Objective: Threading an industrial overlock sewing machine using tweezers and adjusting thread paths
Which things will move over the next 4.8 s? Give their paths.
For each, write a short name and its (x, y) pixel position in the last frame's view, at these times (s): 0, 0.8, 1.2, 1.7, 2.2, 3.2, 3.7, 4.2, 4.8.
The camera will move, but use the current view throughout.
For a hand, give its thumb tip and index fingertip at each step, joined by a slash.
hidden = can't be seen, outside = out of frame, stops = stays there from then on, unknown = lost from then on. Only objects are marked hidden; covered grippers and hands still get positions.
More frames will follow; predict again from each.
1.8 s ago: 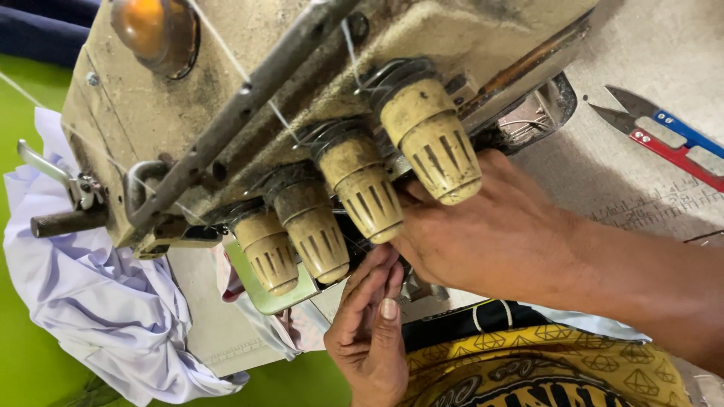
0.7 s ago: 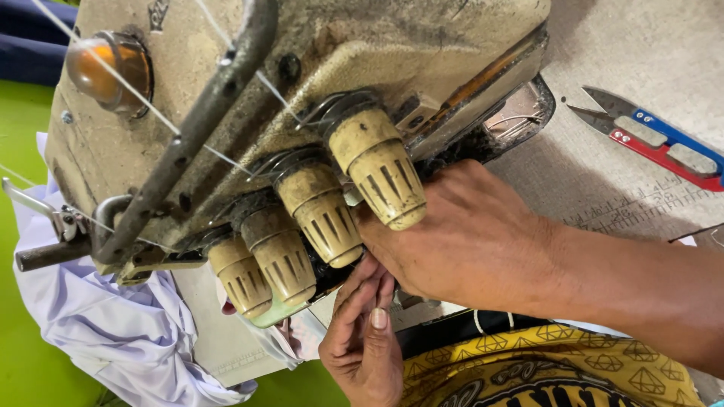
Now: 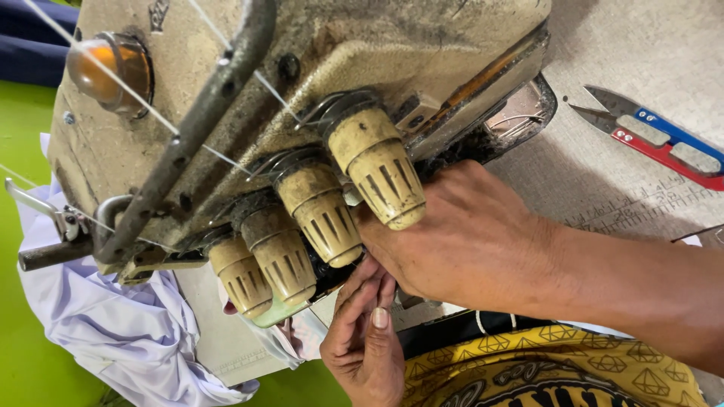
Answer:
right hand: (385, 249)/(408, 244) (386, 252)/(396, 239) (382, 249)/(384, 226) (383, 251)/(387, 230) (386, 253)/(394, 232) (391, 252)/(402, 236) (395, 246)/(395, 233) (388, 251)/(394, 238) (380, 256)/(403, 252)

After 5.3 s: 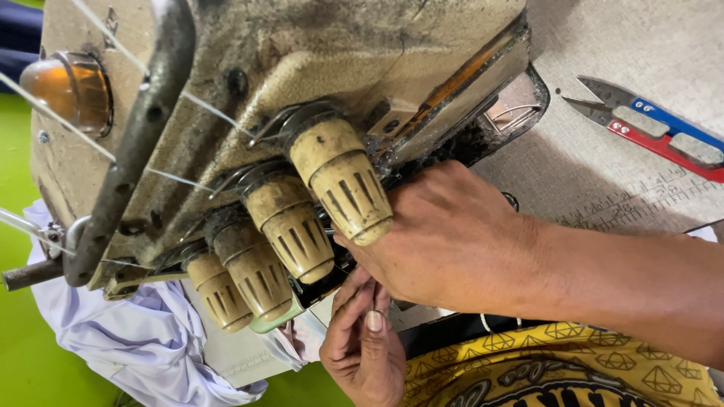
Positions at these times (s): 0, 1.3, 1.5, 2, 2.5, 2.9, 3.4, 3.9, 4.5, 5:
metal tweezers: hidden (346, 281) (353, 294) (379, 315) (372, 323) (365, 319) (353, 314) (338, 244) hidden hidden
left hand: (376, 318)/(362, 293) (263, 359)/(233, 329) outside (325, 351)/(318, 305) (298, 322)/(305, 307) (304, 313)/(314, 298) (305, 310)/(316, 296) (215, 341)/(218, 319) (213, 329)/(210, 314) (214, 337)/(205, 320)
right hand: (376, 257)/(390, 242) (390, 279)/(381, 276) (404, 300)/(389, 282) (430, 322)/(405, 294) (415, 333)/(393, 309) (396, 312)/(371, 299) (393, 309)/(365, 297) (374, 246)/(360, 240) (368, 235)/(341, 215) (373, 226)/(346, 213)

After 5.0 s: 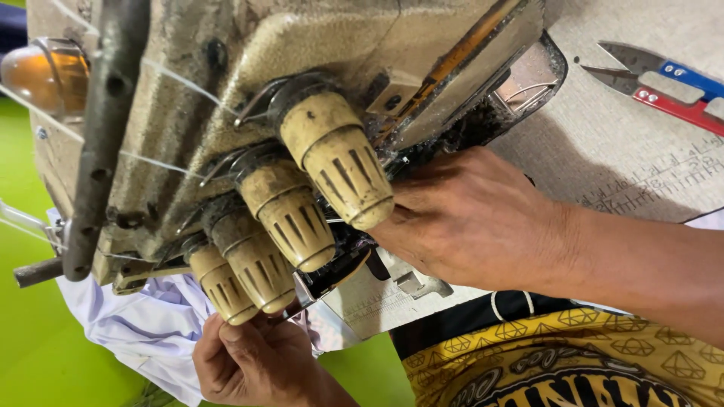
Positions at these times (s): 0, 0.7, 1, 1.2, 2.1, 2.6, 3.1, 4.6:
left hand: (231, 338)/(222, 320) (230, 334)/(224, 318) (230, 334)/(224, 317) (231, 334)/(221, 316) (232, 334)/(224, 320) (230, 333)/(226, 317) (231, 330)/(228, 314) (238, 329)/(236, 308)
right hand: (389, 221)/(360, 207) (381, 221)/(355, 205) (380, 218)/(354, 201) (382, 217)/(355, 201) (379, 216)/(350, 201) (374, 227)/(360, 208) (370, 227)/(352, 208) (375, 221)/(359, 218)

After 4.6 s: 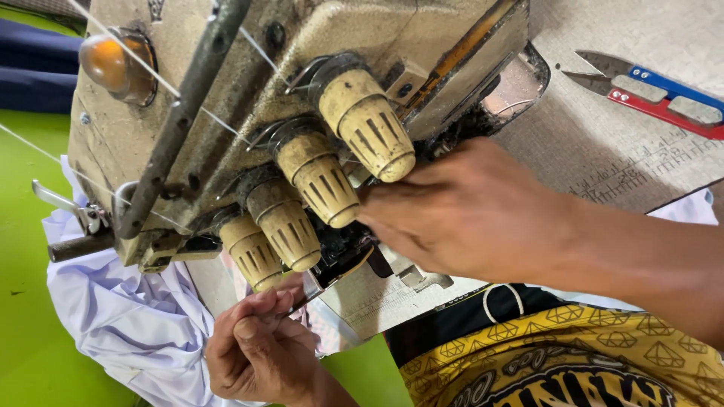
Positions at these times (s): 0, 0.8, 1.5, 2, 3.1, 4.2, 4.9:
metal tweezers: hidden (376, 228) (347, 218) (364, 225) (406, 210) (333, 209) (390, 203)
white sewing thread: hidden (326, 264) (309, 266) (316, 266) (364, 237) (354, 221) (371, 232)
left hand: (245, 326)/(243, 308) (316, 266)/(305, 267) (284, 303)/(281, 290) (285, 307)/(280, 301) (539, 323)/(531, 314) (495, 331)/(490, 324) (553, 331)/(561, 319)
right hand: (380, 218)/(364, 216) (421, 239)/(410, 232) (379, 223)/(368, 216) (394, 227)/(402, 229) (434, 215)/(435, 215) (405, 221)/(360, 208) (415, 231)/(446, 233)

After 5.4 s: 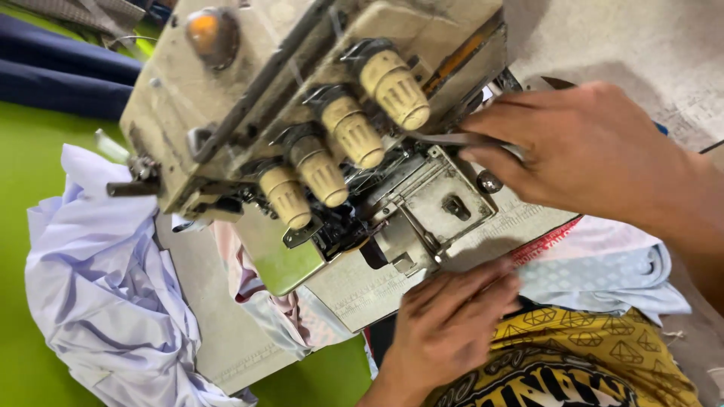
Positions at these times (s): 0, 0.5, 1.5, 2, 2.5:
metal tweezers: (466, 140) (646, 26) (721, 60) (637, 90) (623, 56)
hinged metal looper cover: (439, 208) (439, 208) (417, 172) (375, 175) (375, 175)
left hand: (510, 297)/(516, 279) (435, 327)/(436, 305) (431, 201)/(406, 159) unknown
right hand: (471, 158)/(465, 134) (672, 79)/outside (721, 66)/(646, 61) (657, 75)/(653, 5) (640, 69)/(614, 28)

